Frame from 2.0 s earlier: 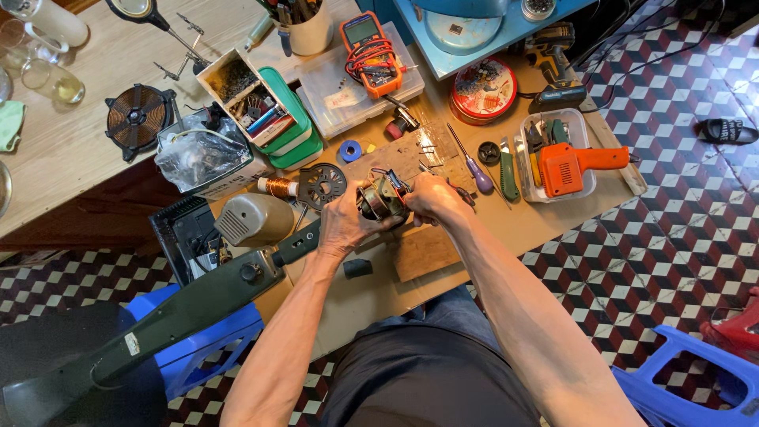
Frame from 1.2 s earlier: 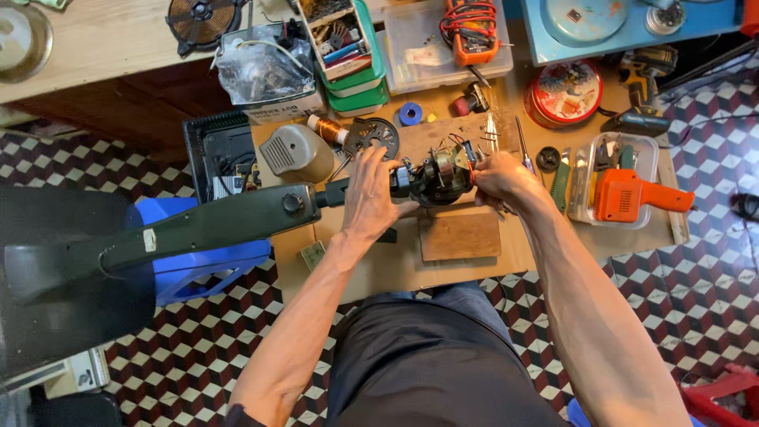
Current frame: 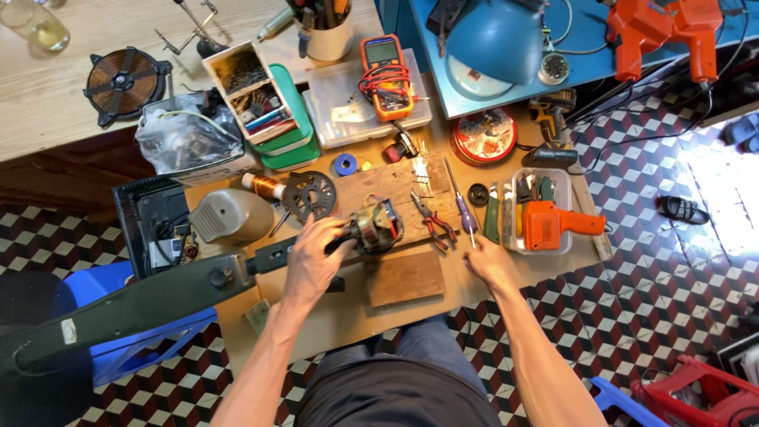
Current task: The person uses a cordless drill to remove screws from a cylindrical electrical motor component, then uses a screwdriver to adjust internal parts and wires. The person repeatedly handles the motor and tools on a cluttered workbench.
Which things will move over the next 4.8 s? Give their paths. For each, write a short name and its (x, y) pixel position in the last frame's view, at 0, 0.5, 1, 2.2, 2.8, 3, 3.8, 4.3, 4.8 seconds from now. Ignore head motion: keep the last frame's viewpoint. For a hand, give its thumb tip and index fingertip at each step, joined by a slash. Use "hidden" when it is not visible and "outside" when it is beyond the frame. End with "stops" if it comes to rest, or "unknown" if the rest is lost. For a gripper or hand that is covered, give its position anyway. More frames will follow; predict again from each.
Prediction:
purple-handled screwdriver: (461, 204) (461, 204) (461, 204) (329, 272) (337, 269) (339, 269) (335, 267) (335, 265) (343, 264)
left hand: (353, 243)/(343, 233) (346, 252)/(336, 240) (347, 255)/(342, 239) (296, 304)/(290, 287) (301, 296)/(297, 278) (301, 295)/(297, 276) (297, 293)/(292, 279) (295, 290)/(295, 278) (299, 290)/(288, 277)
right hand: (468, 250)/(467, 237) (472, 207)/(470, 205) (461, 221)/(468, 220) (346, 262)/(345, 255) (359, 251)/(361, 247) (359, 251)/(361, 248) (362, 251)/(363, 250) (362, 248)/(361, 248) (393, 217)/(417, 207)

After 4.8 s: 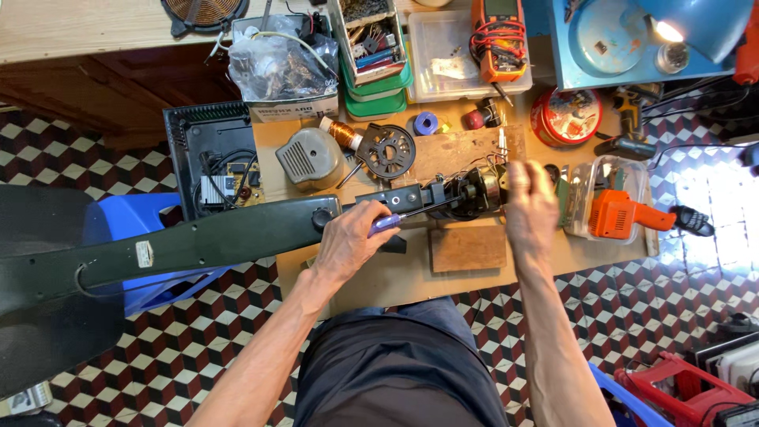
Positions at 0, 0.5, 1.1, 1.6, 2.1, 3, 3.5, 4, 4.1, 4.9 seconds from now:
purple-handled screwdriver: (406, 216) (407, 219) (405, 219) (402, 220) (401, 222) (401, 215) (397, 217) (395, 220) (394, 219) (387, 211)
left hand: (397, 230)/(387, 215) (395, 230)/(388, 213) (398, 230)/(388, 218) (398, 230)/(389, 219) (399, 230)/(389, 219) (398, 215)/(384, 219) (404, 224)/(392, 224) (402, 232)/(389, 228) (400, 226)/(392, 226) (396, 221)/(390, 219)
right hand: (514, 169)/(526, 164) (478, 188)/(514, 161) (477, 189)/(511, 157) (477, 188)/(508, 158) (477, 188)/(508, 159) (475, 189)/(505, 158) (474, 185)/(504, 155) (472, 183)/(501, 153) (471, 183)/(501, 153) (471, 179)/(500, 147)

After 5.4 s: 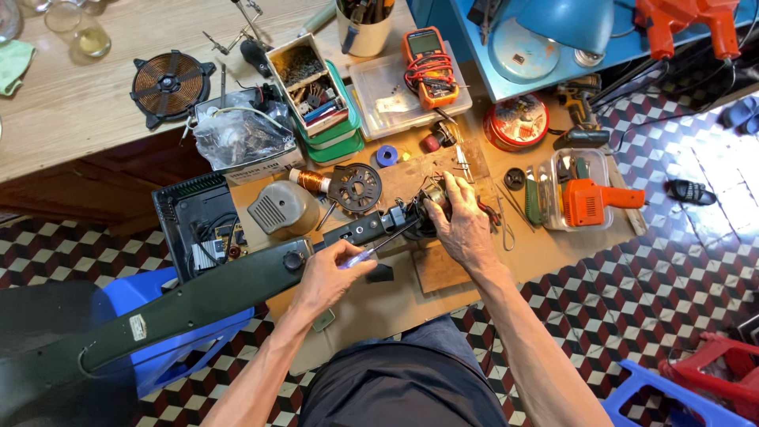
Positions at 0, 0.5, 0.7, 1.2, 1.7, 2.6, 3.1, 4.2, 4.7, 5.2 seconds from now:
left hand: (372, 263)/(363, 255) (366, 250)/(373, 266) (374, 264)/(370, 263) (368, 256)/(376, 271) (368, 259)/(366, 259) (367, 258)/(369, 273) (365, 257)/(373, 279) (362, 255)/(366, 278) (363, 256)/(368, 277) (362, 253)/(364, 268)

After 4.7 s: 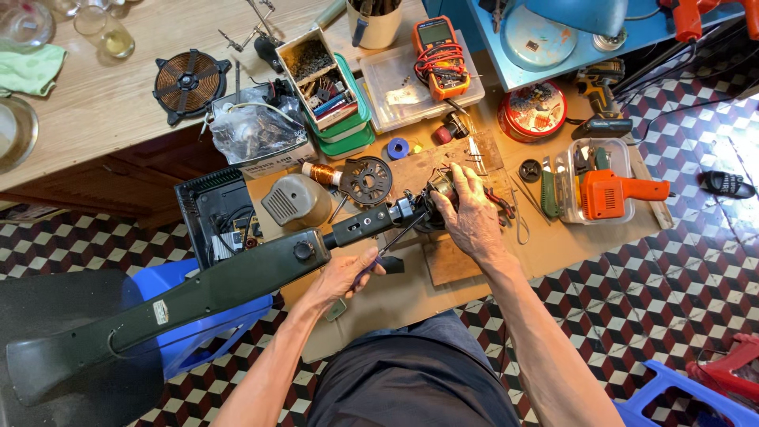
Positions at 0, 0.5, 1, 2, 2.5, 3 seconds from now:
left hand: (371, 252)/(378, 273) (371, 249)/(373, 265) (379, 260)/(370, 259) (376, 251)/(372, 257) (379, 252)/(374, 263) (369, 265)/(368, 282)
right hand: (435, 196)/(456, 164) (434, 196)/(455, 164) (434, 196)/(455, 163) (438, 225)/(429, 218) (436, 220)/(432, 217) (424, 226)/(421, 222)

